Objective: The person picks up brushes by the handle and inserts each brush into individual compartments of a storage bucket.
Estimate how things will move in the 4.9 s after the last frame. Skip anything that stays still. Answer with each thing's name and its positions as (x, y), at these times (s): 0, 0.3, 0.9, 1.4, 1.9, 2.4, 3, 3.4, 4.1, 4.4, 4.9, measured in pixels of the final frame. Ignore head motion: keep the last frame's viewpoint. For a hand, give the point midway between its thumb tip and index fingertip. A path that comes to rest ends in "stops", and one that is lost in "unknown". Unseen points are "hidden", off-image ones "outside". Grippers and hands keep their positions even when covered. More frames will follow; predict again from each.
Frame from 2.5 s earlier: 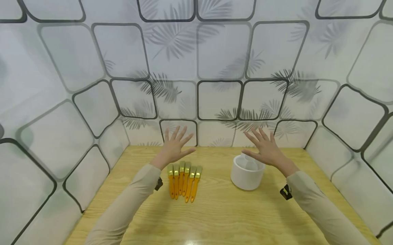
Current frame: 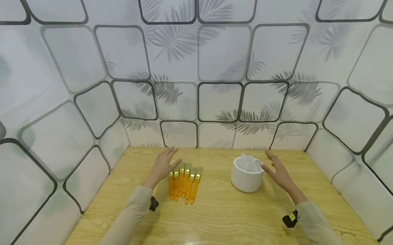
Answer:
left hand: (180, 154) (178, 155) (177, 158) (174, 161) (173, 163) (173, 167) (172, 173) (172, 176) (172, 180) stops
right hand: (264, 157) (264, 159) (262, 164) (262, 168) (263, 171) (261, 173) stops

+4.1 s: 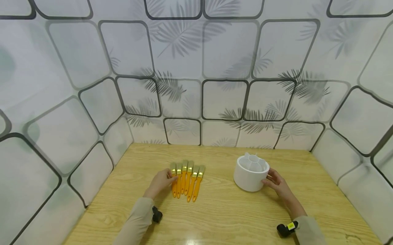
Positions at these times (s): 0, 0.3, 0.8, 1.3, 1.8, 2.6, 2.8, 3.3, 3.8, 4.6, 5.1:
orange-handled paintbrush: (174, 180) (174, 180) (174, 180) (174, 180) (173, 179) (171, 178) (170, 178) (167, 177) (169, 175) (172, 171) (175, 170)
left hand: (175, 178) (175, 178) (174, 179) (173, 179) (172, 179) (172, 179) (171, 178) (167, 176) (169, 172) (171, 169) (175, 167)

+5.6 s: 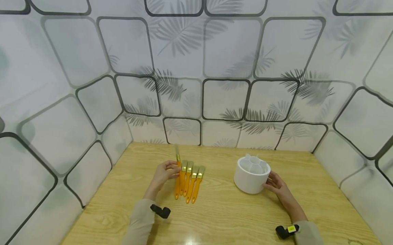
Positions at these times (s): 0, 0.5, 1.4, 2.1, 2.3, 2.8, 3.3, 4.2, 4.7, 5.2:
orange-handled paintbrush: (179, 166) (183, 164) (191, 163) (196, 161) (198, 162) (201, 162) (205, 161) (211, 159) (215, 158) (219, 157)
left hand: (180, 166) (183, 165) (191, 164) (195, 162) (198, 163) (200, 163) (204, 162) (211, 160) (215, 160) (219, 158)

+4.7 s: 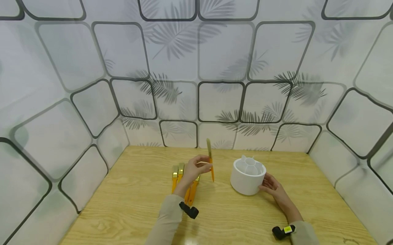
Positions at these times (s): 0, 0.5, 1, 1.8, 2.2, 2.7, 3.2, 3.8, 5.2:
orange-handled paintbrush: (211, 160) (215, 158) (219, 156) (224, 151) (227, 148) (231, 147) (235, 149) (236, 151) (238, 158)
left hand: (211, 161) (214, 160) (218, 157) (224, 153) (227, 151) (230, 150) (234, 150) (236, 153) (237, 158)

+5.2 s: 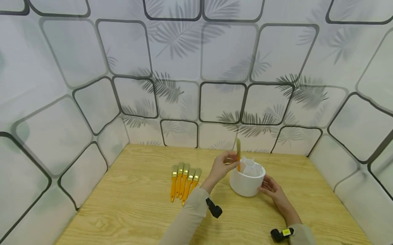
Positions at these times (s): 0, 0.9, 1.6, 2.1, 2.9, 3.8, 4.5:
left hand: (238, 159) (236, 160) (228, 162) (222, 165) (208, 167) (193, 167) (185, 168)

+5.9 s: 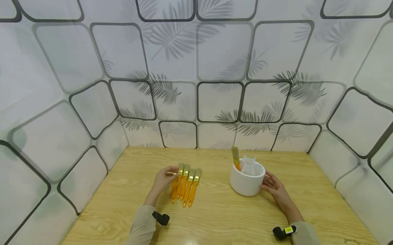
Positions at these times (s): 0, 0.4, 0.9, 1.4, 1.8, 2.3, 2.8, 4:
left hand: (178, 171) (177, 172) (176, 175) (176, 178) (174, 180) (174, 181) (174, 182) (173, 185)

